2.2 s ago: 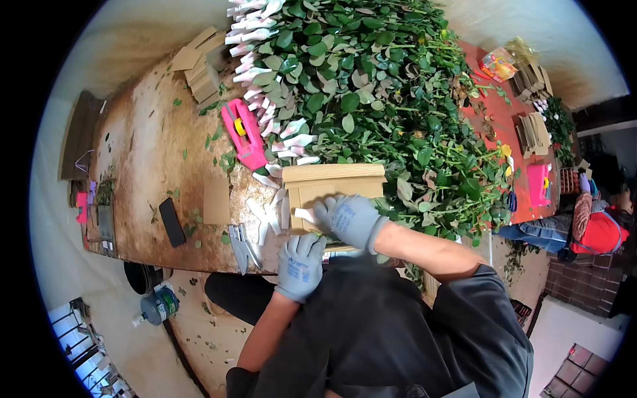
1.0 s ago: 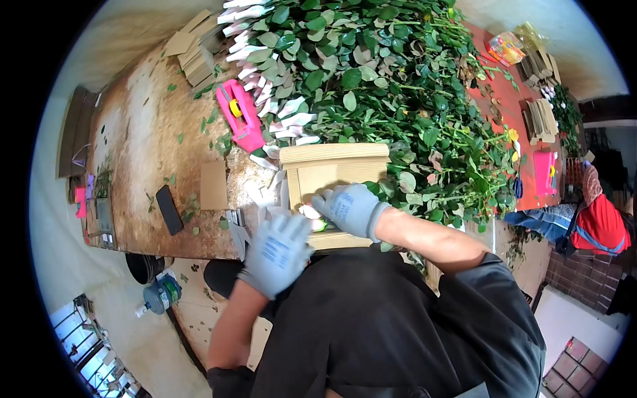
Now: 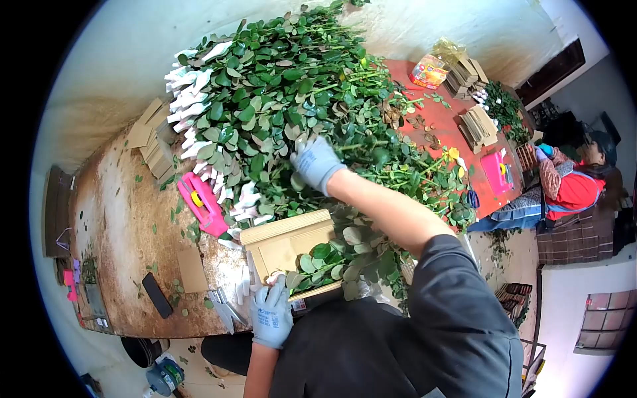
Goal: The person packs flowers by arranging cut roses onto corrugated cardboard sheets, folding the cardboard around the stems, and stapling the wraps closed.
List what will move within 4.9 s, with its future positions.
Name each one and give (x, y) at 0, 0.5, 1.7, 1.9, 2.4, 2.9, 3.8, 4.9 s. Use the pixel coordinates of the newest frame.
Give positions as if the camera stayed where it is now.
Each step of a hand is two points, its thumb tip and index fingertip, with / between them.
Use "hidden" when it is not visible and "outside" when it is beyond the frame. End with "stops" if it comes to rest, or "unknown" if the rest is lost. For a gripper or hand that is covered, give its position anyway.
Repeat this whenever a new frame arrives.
leafy pink rose: (318, 151) (292, 124) (315, 257) (316, 261) (315, 261) (314, 264) (332, 250) hidden
leafy pink rose: hidden hidden hidden hidden hidden hidden (296, 160) (306, 251)
left hand: (284, 300)/(286, 289) (285, 301)/(286, 291) (288, 301)/(286, 288) (281, 296)/(277, 281) (254, 273)/(254, 270) (275, 295)/(279, 281) stops
right hand: (299, 165)/(299, 160) (322, 134)/(318, 116) (291, 266)/(289, 258) (291, 264)/(279, 255) (291, 263)/(277, 252) (287, 267)/(275, 256) (306, 165)/(304, 156) (284, 258)/(280, 247)

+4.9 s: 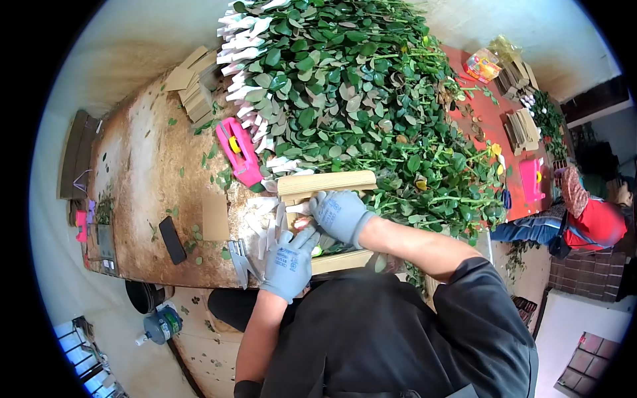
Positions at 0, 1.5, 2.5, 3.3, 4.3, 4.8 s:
leafy pink rose: hidden hidden outside (230, 175) (402, 89) (355, 211)
left hand: (305, 252)/(316, 238) (309, 241)/(311, 220) (308, 240)/(310, 222) (310, 240)/(312, 220) (308, 240)/(310, 220) (308, 242)/(305, 235)
right hand: (320, 217)/(318, 204) (317, 148)/(310, 140) (412, 26)/outside (300, 148)/(279, 132) (437, 106)/(429, 91) (390, 208)/(383, 200)

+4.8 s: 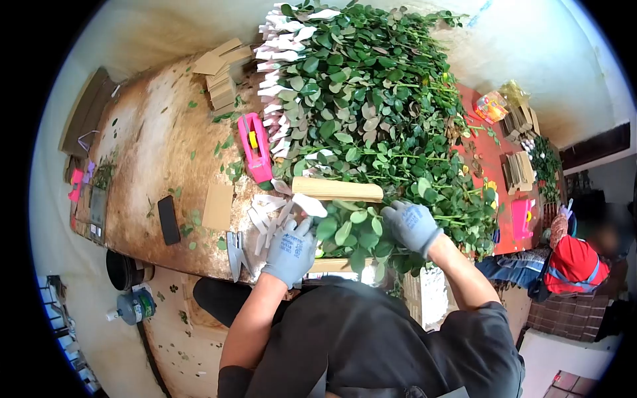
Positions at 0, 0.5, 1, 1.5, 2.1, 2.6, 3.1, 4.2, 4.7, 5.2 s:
small cardboard divider: (218, 207) (218, 207) (218, 207) (218, 207) (218, 207) (218, 207) (220, 197) (324, 224) (326, 223) (318, 221)
leafy pink rose: (360, 221) (363, 222) (356, 215) (360, 212) (354, 209) (350, 208) (343, 204) hidden hidden hidden
left hand: (312, 242)/(310, 236) (314, 243)/(314, 234) (314, 241)/(317, 225) (296, 211)/(299, 205) (306, 241)/(307, 225) (315, 244)/(317, 228) (232, 216)/(212, 201) (320, 245)/(318, 223) (318, 248)/(320, 220) (313, 247)/(318, 221)
right hand: (393, 222)/(387, 215) (340, 222)/(340, 210) (325, 215)/(322, 199) (329, 211)/(328, 203) (332, 211)/(317, 194) (326, 223)/(311, 198) (336, 217)/(332, 199) (327, 222)/(336, 225) (335, 228)/(340, 218) (328, 233)/(327, 212)

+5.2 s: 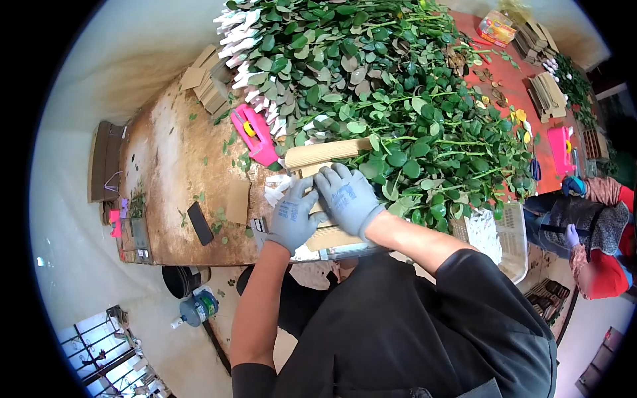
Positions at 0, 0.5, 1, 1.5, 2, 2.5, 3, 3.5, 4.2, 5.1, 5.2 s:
corrugated cardboard wrap sheet: (328, 152) (328, 153) (333, 216) (341, 195) (342, 196) (326, 230) (327, 238) (331, 211) (342, 195) (342, 185) (343, 190)
small cardboard divider: (316, 191) (326, 189) (324, 185) (316, 173) (319, 172) (325, 190) (328, 194) (329, 177) (320, 170) stops
left hand: (320, 217)/(319, 191) (323, 215)/(323, 186) (311, 214)/(320, 188) (297, 205)/(302, 205) (301, 208)/(304, 198) (313, 213)/(318, 186) (315, 218)/(318, 188) (314, 213)/(321, 189) (302, 221)/(310, 207) (322, 226)/(327, 201) (322, 227)/(326, 202)
right hand: (329, 200)/(322, 180) (338, 240)/(327, 222) (346, 214)/(348, 209) (329, 194)/(340, 187) (332, 194)/(341, 186) (329, 235)/(323, 227) (334, 253)/(333, 248) (327, 208)/(329, 198) (322, 188)/(332, 180) (311, 141)/(310, 135) (315, 155)/(312, 150)

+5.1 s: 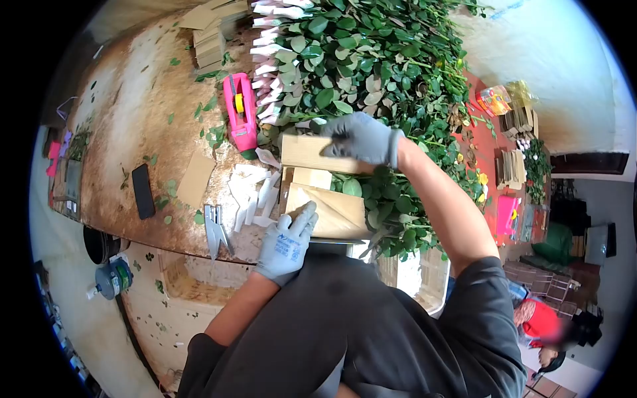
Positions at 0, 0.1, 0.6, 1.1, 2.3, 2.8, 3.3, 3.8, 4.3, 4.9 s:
metal plier stapler: (215, 230) (215, 230) (215, 230) (215, 230) (215, 230) (215, 225) (250, 261) (271, 225) (282, 220) (283, 220)
left hand: (301, 238)/(312, 215) (300, 240)/(311, 216) (303, 239)/(307, 232) (299, 242)/(303, 230) (210, 205)/(199, 192) (232, 238)/(210, 227) (252, 280)/(253, 253) (257, 235)/(254, 219) (260, 228)/(261, 214) (260, 228)/(266, 212)
right hand: (326, 152)/(325, 145) (329, 170)/(327, 163) (334, 223)/(327, 213) (324, 226)/(317, 215) (332, 227)/(311, 210) (332, 230)/(320, 201) (326, 230)/(308, 210) stops

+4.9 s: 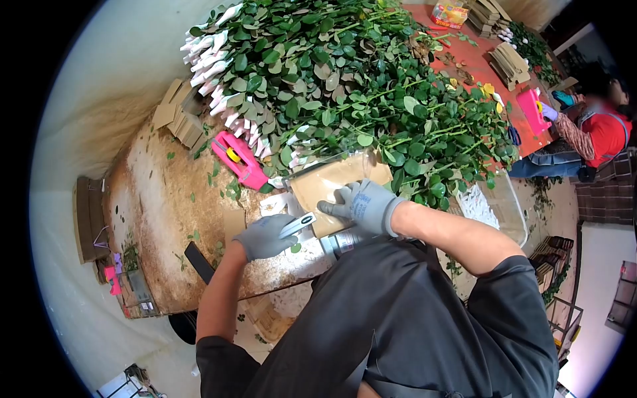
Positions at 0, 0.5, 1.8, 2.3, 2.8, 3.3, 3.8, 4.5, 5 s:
corrugated cardboard wrap sheet: (338, 188) (338, 188) (322, 194) (321, 196) (316, 197) (324, 192) (327, 193) (337, 190) (365, 181)
metal plier stapler: (298, 225) (302, 223) (252, 183) (258, 209) (267, 237) (270, 237) (275, 242) (288, 245) (329, 184)
left hand: (292, 242)/(293, 227) (295, 236)/(288, 228) (273, 189)/(273, 182) (270, 201)/(270, 194) (293, 245)/(291, 237) (298, 249)/(296, 239) (301, 248)/(299, 240) (306, 252)/(295, 242) (332, 191)/(334, 174)
right hand: (351, 218)/(322, 206) (347, 218)/(321, 205) (341, 205)/(323, 180) (339, 207)/(323, 181) (337, 207)/(323, 184) (341, 209)/(329, 185) (341, 210)/(330, 186) (345, 209)/(340, 196) (339, 228)/(343, 175)

